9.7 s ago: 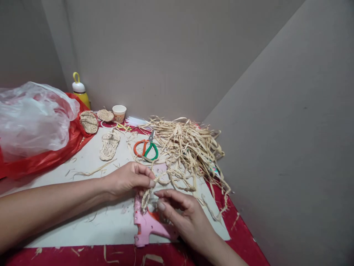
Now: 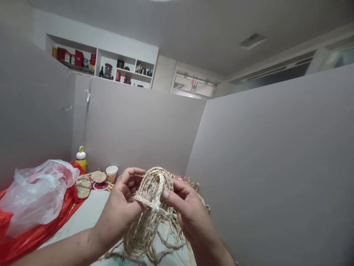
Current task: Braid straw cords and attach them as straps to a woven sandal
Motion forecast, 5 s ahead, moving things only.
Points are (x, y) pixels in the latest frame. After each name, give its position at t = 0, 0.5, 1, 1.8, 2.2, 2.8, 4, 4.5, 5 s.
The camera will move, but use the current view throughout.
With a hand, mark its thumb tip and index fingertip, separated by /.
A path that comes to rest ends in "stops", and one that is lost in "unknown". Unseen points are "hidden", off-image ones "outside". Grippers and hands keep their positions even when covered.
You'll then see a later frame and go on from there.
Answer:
woven straw sandal: (148, 211) (152, 212) (154, 214) (150, 213) (146, 209) (150, 214) (147, 228) (153, 229) (155, 229)
left hand: (154, 196)/(146, 177) (156, 198)/(149, 173) (154, 199)/(148, 175) (157, 201)/(150, 175) (153, 194)/(147, 171) (156, 209)/(153, 174) (151, 201)/(147, 185) stops
right hand: (161, 190)/(155, 184) (169, 194)/(159, 185) (169, 198)/(169, 183) (167, 200)/(169, 195) (163, 200)/(166, 187) (164, 197)/(173, 197) (167, 212)/(176, 210) (167, 207)/(170, 203) (169, 206)/(172, 203)

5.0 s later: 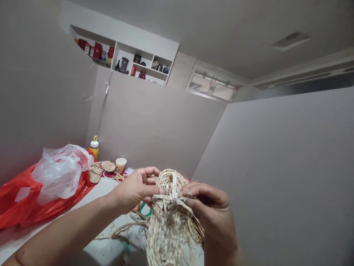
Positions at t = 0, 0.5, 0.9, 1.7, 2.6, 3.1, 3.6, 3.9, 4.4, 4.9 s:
woven straw sandal: (169, 218) (169, 218) (169, 218) (165, 215) (168, 215) (166, 207) (151, 176) (149, 176) (144, 174) (147, 178)
braided straw cord: (124, 229) (124, 229) (124, 229) (124, 229) (124, 229) (124, 229) (124, 229) (124, 229) (142, 211) (176, 211)
left hand: (169, 193)/(162, 180) (169, 192)/(163, 180) (170, 194)/(163, 181) (169, 194)/(166, 182) (173, 203)/(177, 185) (168, 191)/(172, 181) (150, 167)/(149, 164) (149, 166)/(148, 164) (145, 163)/(145, 160) (148, 165)/(146, 163)
right hand: (184, 200)/(188, 197) (187, 198)/(191, 196) (188, 200)/(191, 198) (184, 197)/(179, 193) (178, 189)/(178, 190) (185, 184)/(183, 184) unknown

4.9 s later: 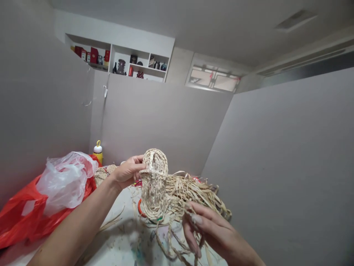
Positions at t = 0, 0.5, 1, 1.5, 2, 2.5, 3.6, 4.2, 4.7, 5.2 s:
woven straw sandal: (154, 184) (164, 202) (136, 197) (131, 199) stops
braided straw cord: (190, 218) (207, 212) (196, 207) (181, 205) (185, 190) (184, 191) (186, 194) (185, 192) (186, 197) (186, 196)
left hand: (154, 169)/(152, 167) (165, 188)/(167, 182) (143, 186)/(142, 183) (173, 202)/(173, 200) (178, 185)/(175, 178) (182, 192)/(182, 187) (182, 197)/(186, 195) (179, 194)/(182, 193) (180, 202)/(185, 204) (183, 200)/(187, 202)
right hand: (190, 214)/(189, 229) (201, 203)/(200, 222) (188, 200)/(194, 215) (178, 209)/(186, 224) (197, 200)/(196, 197) (184, 194)/(183, 193) (189, 198)/(186, 195) stops

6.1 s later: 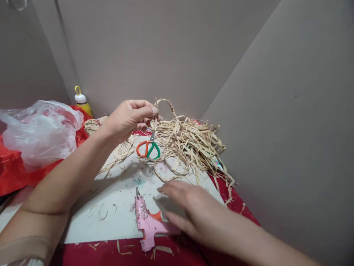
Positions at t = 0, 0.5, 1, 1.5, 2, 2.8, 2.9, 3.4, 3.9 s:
braided straw cord: (158, 103) (136, 143) (137, 163) (143, 173) stops
pink hot glue gun: (148, 224) (145, 223) (155, 211) (167, 196) (168, 199) stops
left hand: (158, 113)/(154, 116) (135, 140)/(134, 145) (139, 171)/(135, 169) (144, 176)/(144, 175) (143, 178)/(143, 177) stops
right hand: (168, 206)/(161, 199) (162, 227)/(155, 225) unknown

